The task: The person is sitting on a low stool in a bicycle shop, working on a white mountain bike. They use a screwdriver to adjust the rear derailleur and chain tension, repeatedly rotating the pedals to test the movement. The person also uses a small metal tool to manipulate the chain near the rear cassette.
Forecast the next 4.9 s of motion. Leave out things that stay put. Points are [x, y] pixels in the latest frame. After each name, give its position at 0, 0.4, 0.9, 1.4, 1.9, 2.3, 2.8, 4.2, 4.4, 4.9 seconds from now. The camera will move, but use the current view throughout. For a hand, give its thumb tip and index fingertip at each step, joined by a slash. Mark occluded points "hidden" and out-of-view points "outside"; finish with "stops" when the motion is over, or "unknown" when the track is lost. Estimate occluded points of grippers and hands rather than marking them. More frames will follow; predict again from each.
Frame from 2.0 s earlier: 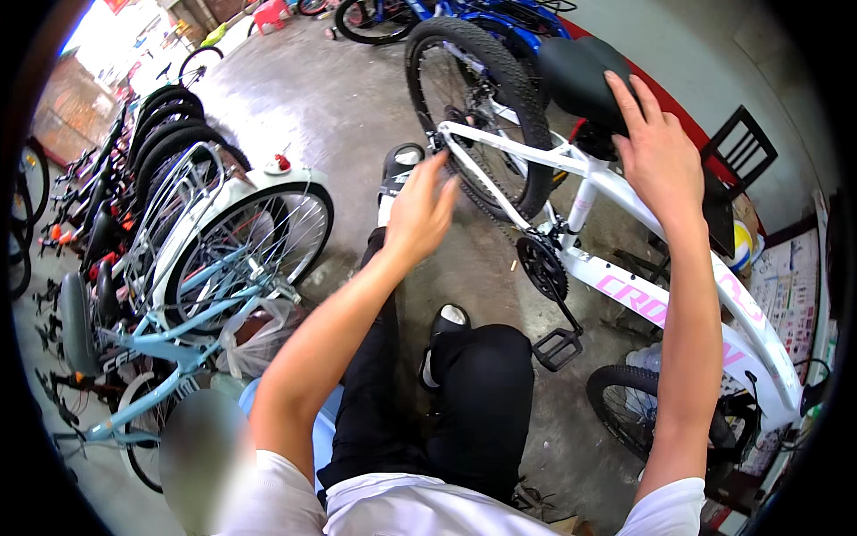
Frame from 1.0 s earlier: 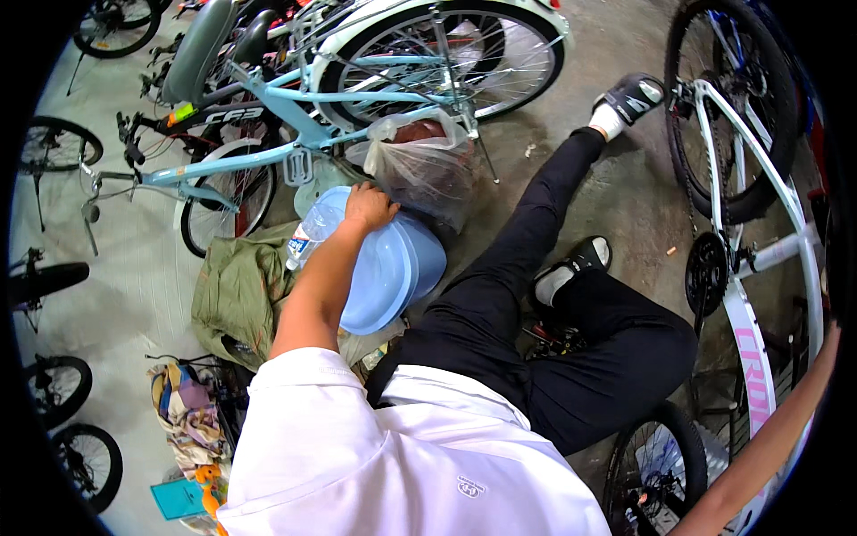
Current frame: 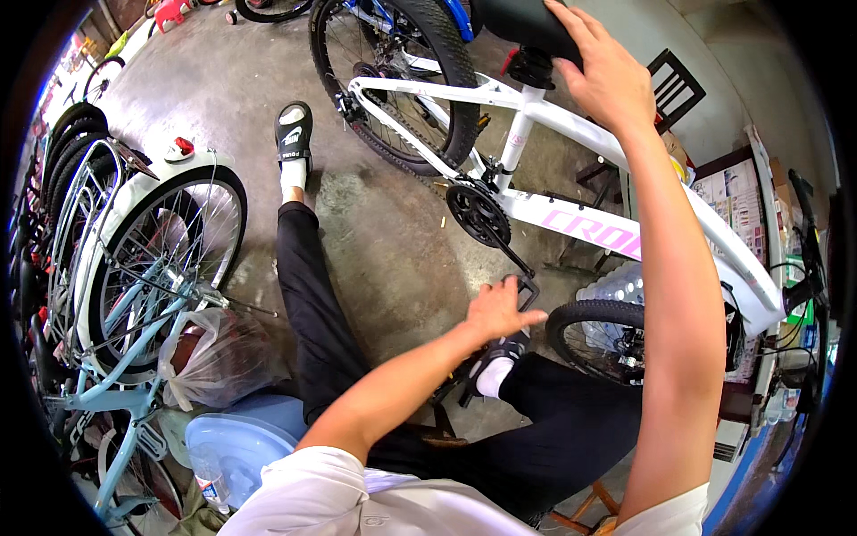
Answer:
white mountain bike: [562, 218] [555, 210] [557, 207] [543, 202] [552, 208] [542, 196] [550, 210] [579, 195] [580, 211] [642, 219]
left hand: [540, 313]/[509, 277] [522, 279]/[516, 258] [443, 184]/[419, 164] [403, 197]/[393, 186] [483, 296]/[479, 285] [427, 176]/[424, 170] [489, 304]/[479, 287] [411, 238]/[396, 228] [430, 272]/[412, 259] [455, 234]/[434, 203]
right hand: [563, 60]/[557, 3] [564, 58]/[552, 3] [566, 58]/[553, 3] [568, 57]/[553, 2] [566, 56]/outside [570, 59]/[556, 2] [573, 60]/[557, 3] [560, 55]/[552, 4] [550, 66]/[553, 13] [602, 83]/[620, 33]

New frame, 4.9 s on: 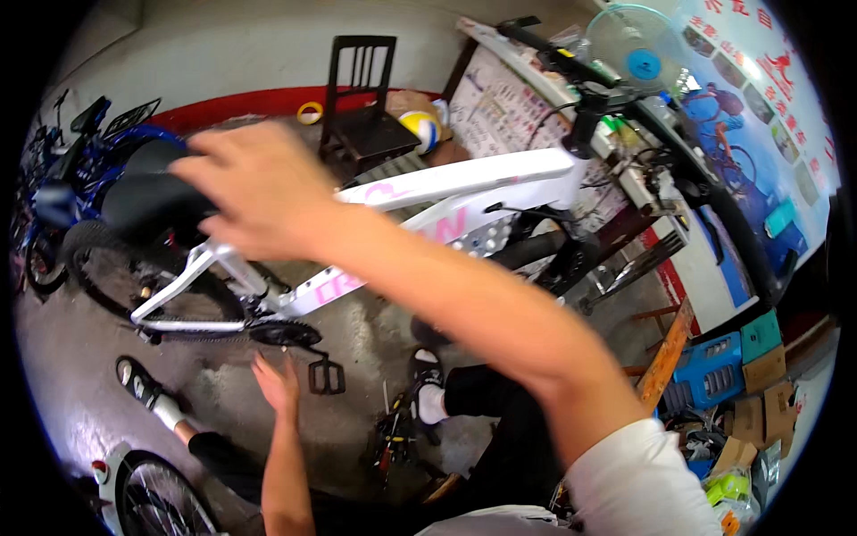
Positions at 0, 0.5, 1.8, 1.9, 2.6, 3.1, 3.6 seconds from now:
white mountain bike: [335, 284] [340, 284] [387, 277] [378, 278] [319, 292] [341, 292] [370, 296]
left hand: [288, 357]/[255, 350] [212, 260]/[187, 247] [199, 279]/[187, 260] [200, 279]/[187, 260] [198, 288]/[181, 266] [225, 272]/[206, 252] [252, 280]/[226, 262]
right hand: [213, 221]/[185, 172] [743, 257]/[747, 217] [677, 151]/[685, 181] [679, 147]/[686, 180] [682, 189]/[683, 148] [716, 211]/[708, 162] [697, 184]/[685, 143]

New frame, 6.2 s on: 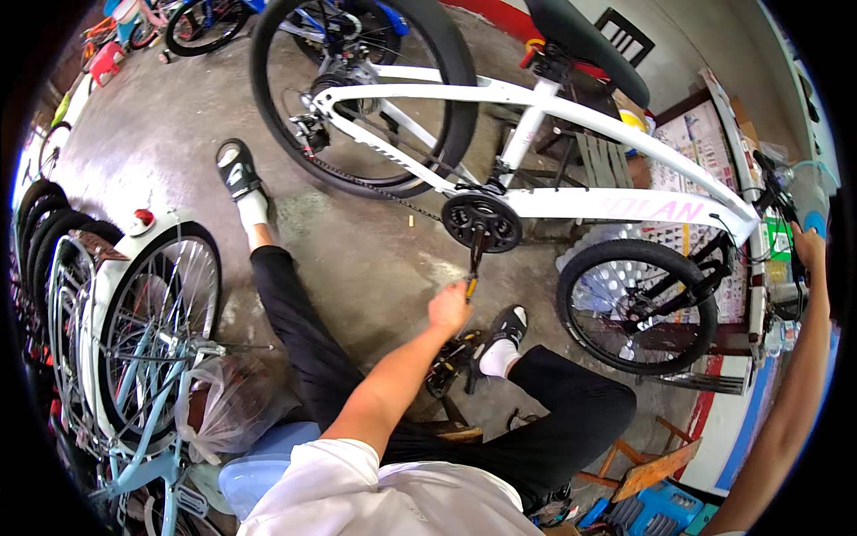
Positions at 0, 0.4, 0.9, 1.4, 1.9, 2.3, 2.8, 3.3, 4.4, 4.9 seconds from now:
left hand: [470, 303]/[462, 288] [448, 196]/[426, 188] [472, 306]/[464, 295] [567, 240]/[538, 230] [413, 249]/[400, 247] [576, 239]/[561, 235] [409, 226]/[409, 234] [565, 270]/[558, 279] [402, 215]/[394, 222] [379, 218]/[380, 221]

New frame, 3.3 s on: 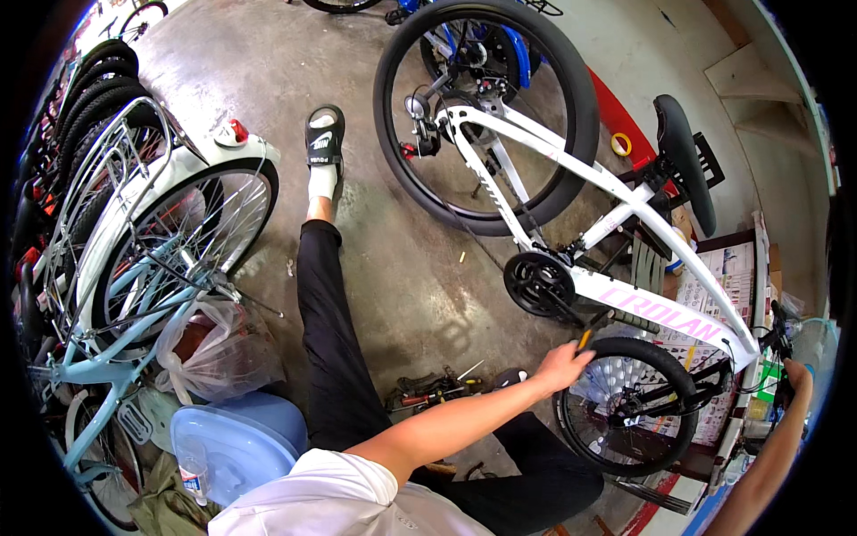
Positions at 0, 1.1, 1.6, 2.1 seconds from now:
white mountain bike: [623, 296] [628, 307] [631, 307] [643, 309]
left hand: [590, 353]/[578, 358] [473, 250]/[459, 253] [452, 244]/[448, 246] [456, 235]/[454, 238]
right hand: [793, 356]/[792, 373] [783, 374]/[785, 387] [777, 374]/[779, 394] [779, 397]/[781, 427]

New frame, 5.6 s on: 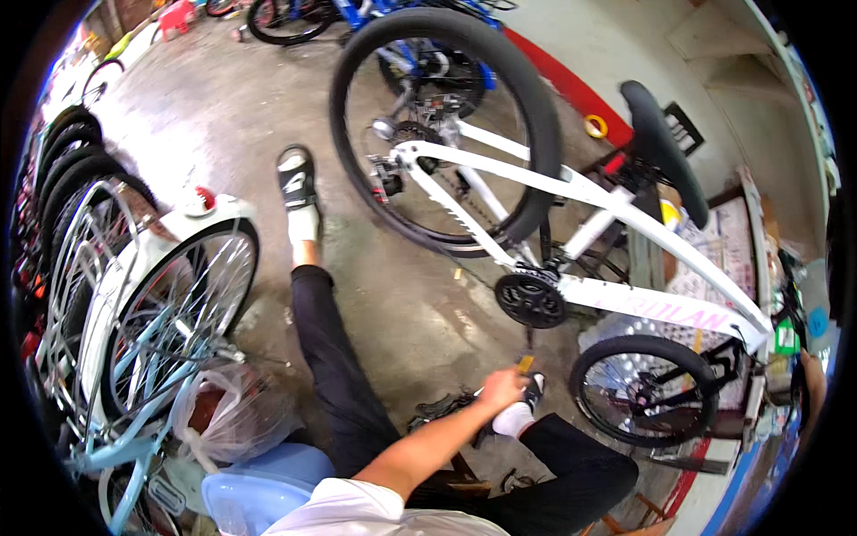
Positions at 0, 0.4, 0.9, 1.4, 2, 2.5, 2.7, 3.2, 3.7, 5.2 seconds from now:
white mountain bike: [623, 299] [640, 301] [628, 296] [629, 299] [638, 301] [629, 299] [641, 298] [626, 301] [638, 300] [619, 297]
left hand: [526, 383]/[515, 378] [451, 278]/[447, 282] [590, 368]/[579, 357] [443, 336]/[439, 326] [580, 347]/[570, 341] [453, 346]/[450, 336] [447, 295]/[440, 286] [583, 382]/[573, 370] [438, 301]/[430, 298] [470, 286]/[458, 283]

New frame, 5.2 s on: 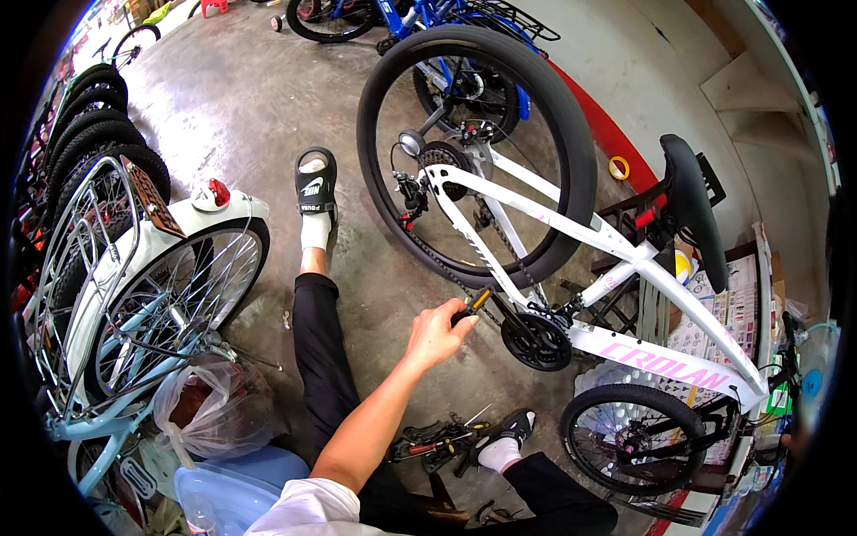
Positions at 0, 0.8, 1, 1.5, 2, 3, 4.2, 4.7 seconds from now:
left hand: [474, 320]/[461, 315] [579, 356]/[564, 350] [593, 420]/[579, 414] [458, 347]/[449, 337] [596, 411]/[580, 408] [525, 435]/[520, 421] [585, 400]/[580, 386] [583, 411]/[579, 393]

